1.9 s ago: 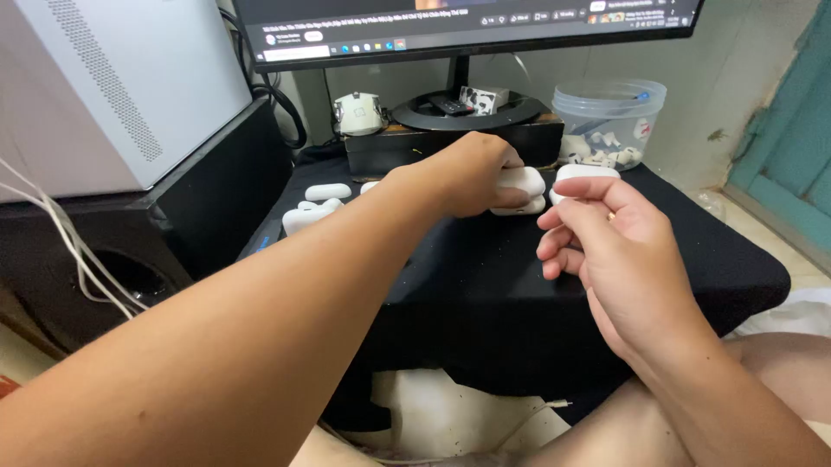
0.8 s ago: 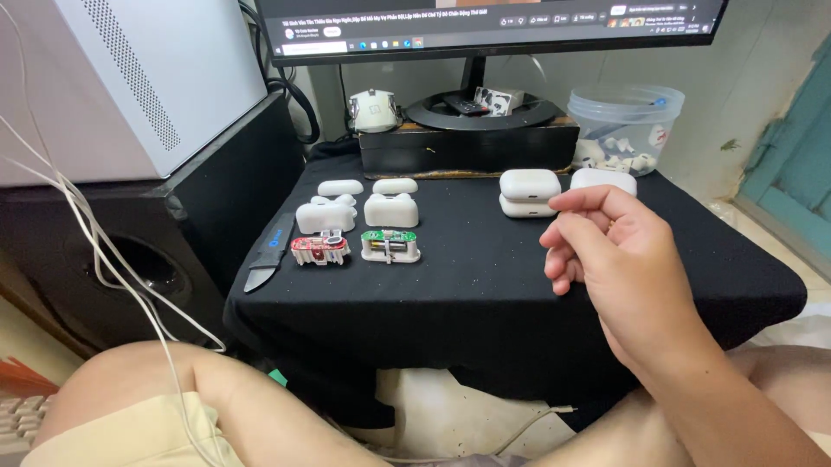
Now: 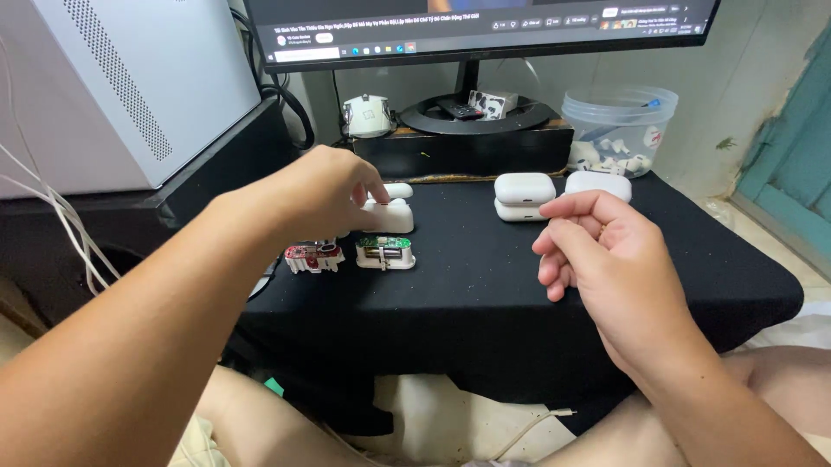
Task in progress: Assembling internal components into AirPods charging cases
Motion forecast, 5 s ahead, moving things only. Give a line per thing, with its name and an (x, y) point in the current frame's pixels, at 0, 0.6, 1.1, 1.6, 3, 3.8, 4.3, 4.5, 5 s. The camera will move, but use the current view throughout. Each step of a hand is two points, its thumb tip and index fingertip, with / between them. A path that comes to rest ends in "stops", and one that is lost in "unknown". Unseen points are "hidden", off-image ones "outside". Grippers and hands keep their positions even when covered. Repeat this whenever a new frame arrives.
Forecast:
white charging case bottom shell: (390, 218) (523, 219) (535, 215) (529, 222) (531, 230) (556, 213) (533, 227) (533, 227) (538, 219)
green circuit board and battery assembly: (386, 253) (386, 253) (384, 253) (397, 237) hidden (444, 262) (464, 219) stops
left hand: (373, 226)/(383, 205) (516, 259)/(525, 210) (366, 259)/(373, 246) (381, 239)/(381, 235) (530, 243)/(523, 246) (433, 271)/(424, 264) (456, 242)/(451, 224) (451, 214)/(455, 210) (454, 228)/(435, 191)
right hand: (554, 230)/(539, 215) (555, 196)/(501, 217) (545, 209)/(515, 200) (520, 235)/(507, 209) (552, 205)/(492, 207) (602, 180)/(545, 189) (576, 192)/(516, 198) (578, 190)/(518, 197) (586, 182)/(525, 195)

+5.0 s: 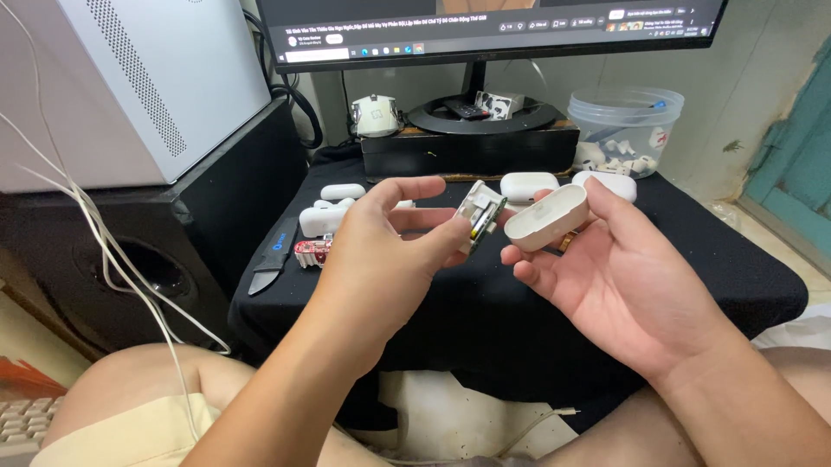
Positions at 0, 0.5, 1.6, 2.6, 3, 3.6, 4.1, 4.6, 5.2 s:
white charging case bottom shell: (547, 218) (530, 244) (541, 251) (538, 254) (538, 251) (541, 251) (549, 261) (547, 265) (519, 273)
green circuit board and battery assembly: (478, 214) (513, 213) (531, 233) (526, 237) (528, 233) hidden hidden hidden hidden
small metal hinge: hidden hidden hidden (496, 196) (510, 209) (529, 225) (533, 239) (526, 252) (490, 246)
left hand: (463, 225)/(443, 189) (495, 222)/(498, 205) (394, 244)/(395, 243) (487, 192)/(504, 175) (501, 204)/(509, 210) (515, 222)/(513, 221) (528, 229)/(519, 227) (517, 244)/(524, 244) (485, 243)/(489, 240)
right hand: (594, 182)/(533, 195) (561, 200)/(500, 212) (571, 200)/(512, 210) (567, 195)/(497, 223) (567, 195)/(501, 216) (559, 194)/(485, 216) (562, 202)/(496, 229) (561, 201)/(516, 237) (525, 247)/(476, 239)

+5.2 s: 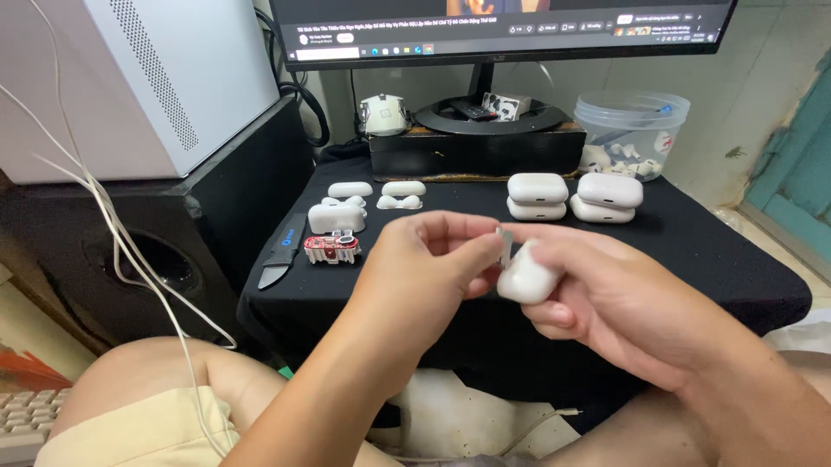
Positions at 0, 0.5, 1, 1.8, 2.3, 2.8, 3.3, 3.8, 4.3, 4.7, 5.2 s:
white charging case bottom shell: (528, 274) (522, 262) (523, 247) (531, 243) (554, 238) (568, 234) (567, 233) (565, 235) (563, 239) stops
small metal hinge: (504, 246) (500, 243) (481, 234) (511, 237) (493, 238) (480, 239) (501, 213) (544, 224) (541, 231) stops
left hand: (496, 243)/(499, 241) (487, 237)/(491, 238) (467, 236)/(469, 212) (501, 224)/(506, 250) (522, 220)/(526, 238) (458, 235)/(453, 232) (493, 216)/(488, 205) (529, 216)/(523, 229) (534, 229)/(533, 221) (534, 233)/(529, 241) (528, 211)/(525, 247)
right hand: (535, 248)/(485, 240) (512, 299)/(497, 227) (513, 293)/(499, 203) (515, 285)/(512, 201) (528, 273)/(527, 197) (543, 271)/(543, 198) (543, 271)/(542, 197) (533, 275)/(539, 195) (527, 276)/(533, 196) (527, 279)/(526, 195) (523, 278)/(526, 191)

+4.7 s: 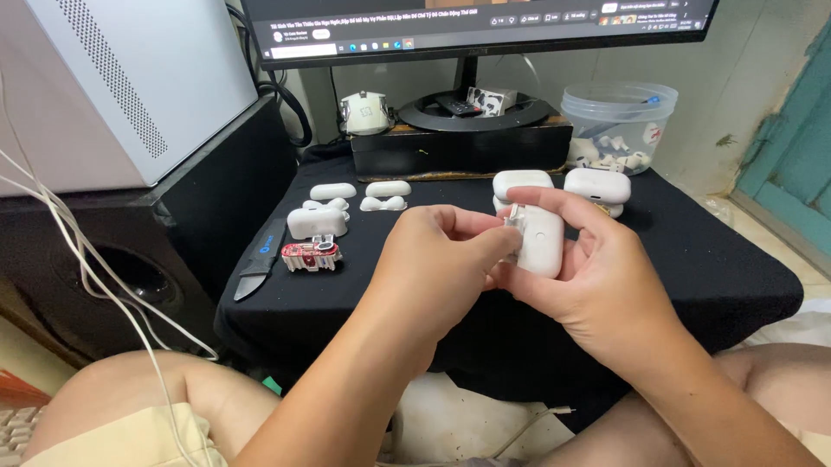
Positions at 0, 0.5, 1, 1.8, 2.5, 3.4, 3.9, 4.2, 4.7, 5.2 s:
white charging case bottom shell: (538, 241) (534, 243) (528, 248) (545, 255) (555, 246) (549, 248) (537, 259) (544, 258) (549, 254) (551, 244)
small metal hinge: (515, 236) (513, 232) (508, 244) (521, 246) hidden (527, 238) (525, 264) (516, 235) (533, 236) (539, 230)
left hand: (510, 237)/(506, 245) (502, 215)/(502, 251) (490, 230)/(492, 259) (515, 217)/(502, 269) (519, 240)/(506, 265) (512, 220)/(513, 253) (510, 237)/(493, 272) (512, 237)/(511, 245) (523, 238)/(525, 240) (538, 248)/(530, 259)
right hand: (506, 283)/(503, 197) (501, 283)/(502, 193) (498, 295)/(491, 195) (498, 296)/(506, 182) (503, 302)/(521, 172) (568, 197)/(525, 193) (544, 213)/(527, 202) (551, 211)/(507, 217) (560, 208)/(525, 221) (565, 203)/(531, 214)

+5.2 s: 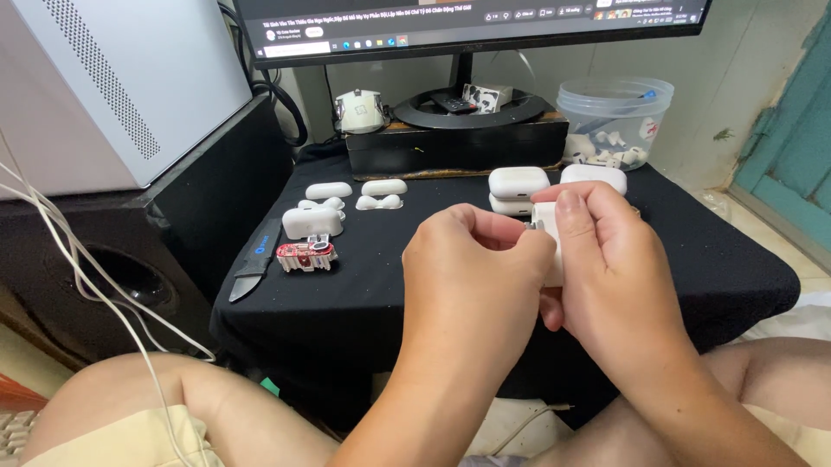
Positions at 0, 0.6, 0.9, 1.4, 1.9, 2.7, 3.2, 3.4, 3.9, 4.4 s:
white charging case bottom shell: (549, 240) (554, 235) (572, 249) (562, 251) (567, 261) (500, 218) (521, 210) (533, 214) (545, 239) (553, 233)
green circuit board and battery assembly: hidden hidden hidden hidden hidden (500, 219) (521, 207) (527, 214) (542, 230) (551, 229)
small metal hinge: (536, 226) (547, 233) (552, 236) (550, 238) (552, 260) (495, 200) (509, 193) (532, 184) (539, 210) (552, 207)
white earbud-shaped insert: (379, 201) (379, 201) (379, 201) (379, 201) (379, 201) (379, 201) (379, 201) (397, 205) (419, 210) (459, 241)
left hand: (536, 244)/(528, 255) (540, 245)/(536, 252) (547, 239)/(551, 251) (536, 252)/(538, 252) (540, 258)/(534, 252) (466, 199)/(478, 191) (478, 207)/(487, 211) (465, 173)/(445, 209) (418, 210)/(389, 192) (454, 246)/(451, 246)
right hand: (564, 199)/(529, 210) (575, 200)/(548, 207) (606, 197)/(555, 196) (592, 202)/(542, 207) (567, 219)/(537, 214) (547, 213)/(495, 195) (523, 224)/(505, 201) (552, 207)/(513, 208) (566, 196)/(527, 215) (580, 188)/(527, 201)

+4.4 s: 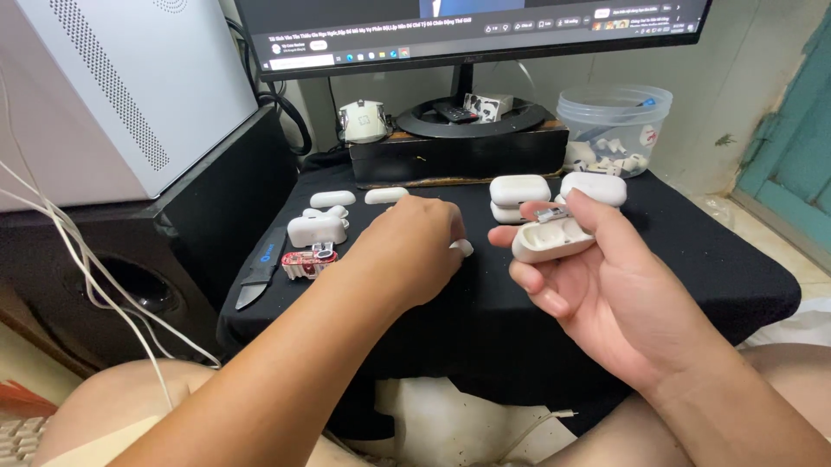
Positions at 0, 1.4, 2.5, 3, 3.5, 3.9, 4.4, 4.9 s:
white charging case bottom shell: (553, 240) (547, 235) (533, 243) (529, 250) (524, 249) (531, 243) (530, 247) (523, 242)
small metal hinge: (552, 214) (544, 213) (520, 214) (529, 219) (521, 218) (527, 212) hidden hidden
white earbud-shaped insert: (461, 248) (461, 252) (530, 225) (535, 226) (528, 224) (531, 218) hidden hidden
white charging case lid: (386, 196) (386, 196) (386, 196) (386, 196) (431, 197) (475, 164) (534, 210) (515, 213)
left hand: (456, 253)/(453, 252) (452, 262)/(444, 242) (536, 246)/(511, 194) (392, 183)/(399, 182) (417, 210)/(422, 192) (466, 155)/(474, 141) (518, 221)/(518, 207) (525, 285)/(507, 223)
right hand: (580, 196)/(527, 209) (582, 207)/(533, 201) (542, 215)/(513, 210) (541, 221)/(513, 213) (535, 226)/(507, 217) (533, 235)/(506, 204) (523, 239)/(498, 218) (525, 227)/(486, 201)

